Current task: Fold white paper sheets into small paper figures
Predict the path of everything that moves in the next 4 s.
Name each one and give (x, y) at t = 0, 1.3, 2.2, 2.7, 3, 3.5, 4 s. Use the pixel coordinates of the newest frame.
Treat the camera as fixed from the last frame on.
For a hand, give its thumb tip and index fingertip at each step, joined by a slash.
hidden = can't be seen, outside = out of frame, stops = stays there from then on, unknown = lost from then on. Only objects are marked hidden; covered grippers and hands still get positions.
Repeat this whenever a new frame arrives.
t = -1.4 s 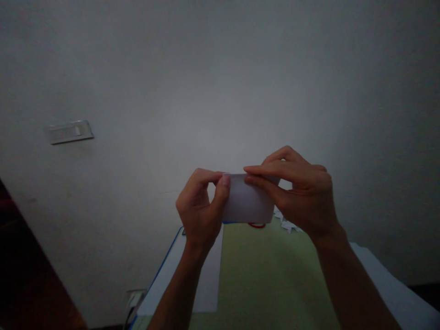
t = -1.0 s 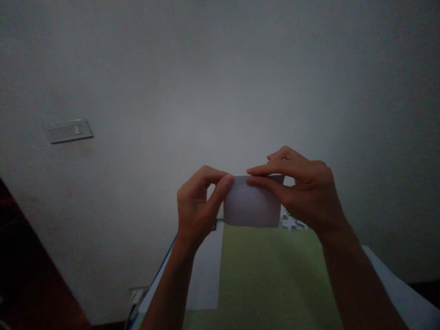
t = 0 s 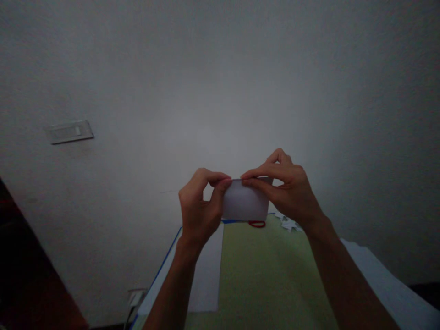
folded white paper sheet: (246, 200) (238, 157) (245, 168) (241, 162) (240, 160) (240, 158) (236, 162)
left hand: (228, 180)/(228, 183) (233, 173)/(234, 176) (233, 179)/(237, 169) (225, 174)/(229, 166) (225, 174)/(229, 167) (226, 174)/(233, 168) (224, 173)/(225, 160)
right hand: (245, 179)/(242, 180) (246, 170)/(243, 152) (236, 175)/(231, 172) (244, 169)/(241, 162) (247, 165)/(238, 161) (250, 166)/(236, 159) (246, 169)/(233, 163)

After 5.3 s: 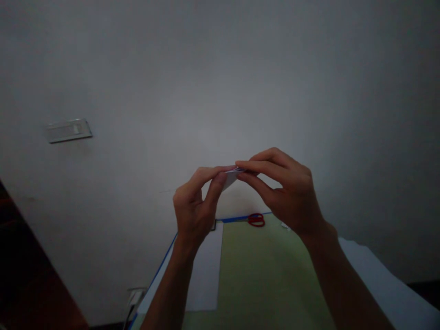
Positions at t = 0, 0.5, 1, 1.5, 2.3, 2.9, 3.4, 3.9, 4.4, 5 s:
folded white paper sheet: (233, 175) (235, 194) (239, 196) (238, 200) (241, 200) (241, 203) (243, 205) (278, 175) (256, 186) (246, 189)
left hand: (225, 178)/(231, 170) (223, 177)/(224, 172) (222, 179)/(224, 175) (221, 175)/(222, 174) (242, 194)/(236, 188) (243, 199)/(241, 192) (246, 207)/(238, 216) (239, 205)/(237, 211) (246, 201)/(236, 170) (241, 191)/(237, 186)
right hand: (243, 174)/(232, 166) (241, 182)/(231, 176) (241, 181)/(236, 179) (238, 180)/(235, 179) (242, 188)/(242, 186) (239, 183)/(237, 189) (240, 182)/(239, 188) (288, 159)/(286, 161) (260, 168)/(261, 171) (246, 184)/(241, 183)

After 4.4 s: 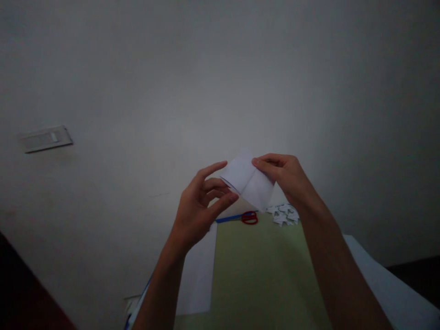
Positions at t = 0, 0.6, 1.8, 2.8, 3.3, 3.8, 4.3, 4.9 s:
folded white paper sheet: (248, 181) (237, 183) (230, 175) (228, 176) (233, 187) (232, 189) (228, 193) (226, 197)
left hand: (237, 196)/(225, 164) (231, 186)/(226, 180) (218, 181)/(219, 175) (219, 177)/(221, 178) (234, 190)/(231, 191) (233, 189)/(233, 188) (233, 190)/(232, 194) (232, 196)/(228, 202)
right hand: (251, 161)/(252, 165) (237, 179)/(232, 179) (239, 181)/(235, 179) (231, 177)/(237, 179) (236, 178)/(242, 179) (234, 180)/(232, 177) (230, 190)/(229, 187) (230, 192)/(232, 187)

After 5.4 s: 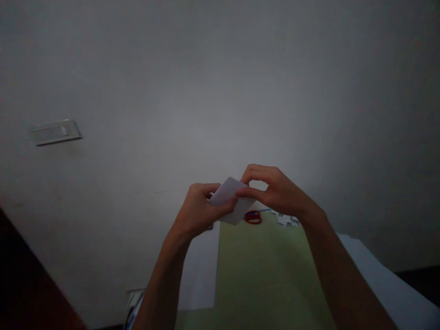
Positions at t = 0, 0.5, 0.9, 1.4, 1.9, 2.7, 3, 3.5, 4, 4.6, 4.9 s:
folded white paper sheet: (232, 200) (232, 193) (234, 187) (239, 185) (242, 181) (235, 214) (238, 230) (234, 232) (232, 232) stops
left hand: (239, 201)/(234, 204) (236, 197)/(229, 198) (232, 194)/(227, 192) (239, 194)/(234, 195) (234, 192)/(231, 188) (225, 213)/(222, 219) (229, 230)/(227, 238) (224, 231)/(223, 234) (223, 231)/(222, 233) stops
right hand: (236, 192)/(244, 193) (240, 186)/(247, 187) (245, 183)/(249, 184) (242, 192)/(242, 188) (243, 185)/(244, 181) (241, 210)/(242, 216) (244, 227)/(247, 229) (245, 228)/(244, 227) (244, 228)/(244, 227) (242, 230)/(244, 227) (240, 230)/(242, 227)

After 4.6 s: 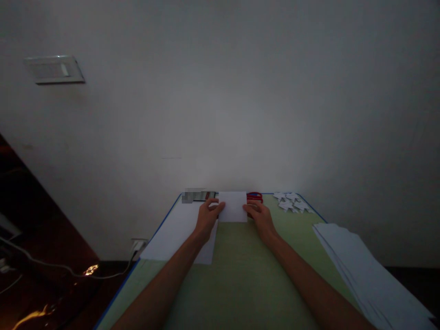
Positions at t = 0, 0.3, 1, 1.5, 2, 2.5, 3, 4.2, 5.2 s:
left hand: (227, 202)/(221, 203) (228, 204)/(222, 203) (237, 211)/(232, 209) (237, 210)/(236, 212) (238, 211)/(236, 211) (235, 207)/(233, 208) (234, 208)/(232, 207) (229, 201)/(231, 198) (232, 203)/(234, 201)
right hand: (243, 205)/(245, 203) (242, 204)/(244, 202) (237, 212)/(237, 207) (237, 211)/(235, 206) (236, 211)/(237, 207) (240, 208)/(239, 207) (245, 203)/(243, 204) (242, 204)/(240, 204) (241, 204)/(238, 203)

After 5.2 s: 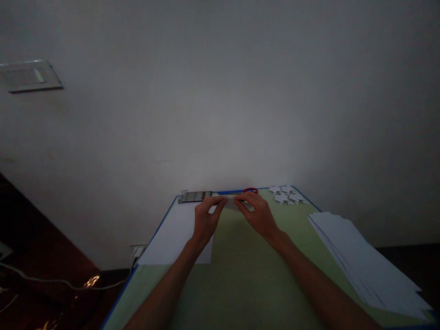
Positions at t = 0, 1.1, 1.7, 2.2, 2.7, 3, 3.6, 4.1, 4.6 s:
folded white paper sheet: (232, 204) (237, 214) (240, 217) (241, 219) (242, 221) (241, 223) (241, 222) (226, 199) (240, 201)
left hand: (226, 201)/(228, 200) (226, 200)/(226, 200) (228, 202)/(227, 197) (230, 203)/(229, 201) (230, 204)/(228, 205) (236, 208)/(234, 207) (235, 207)/(233, 209) (215, 195)/(211, 198) (228, 200)/(225, 200)

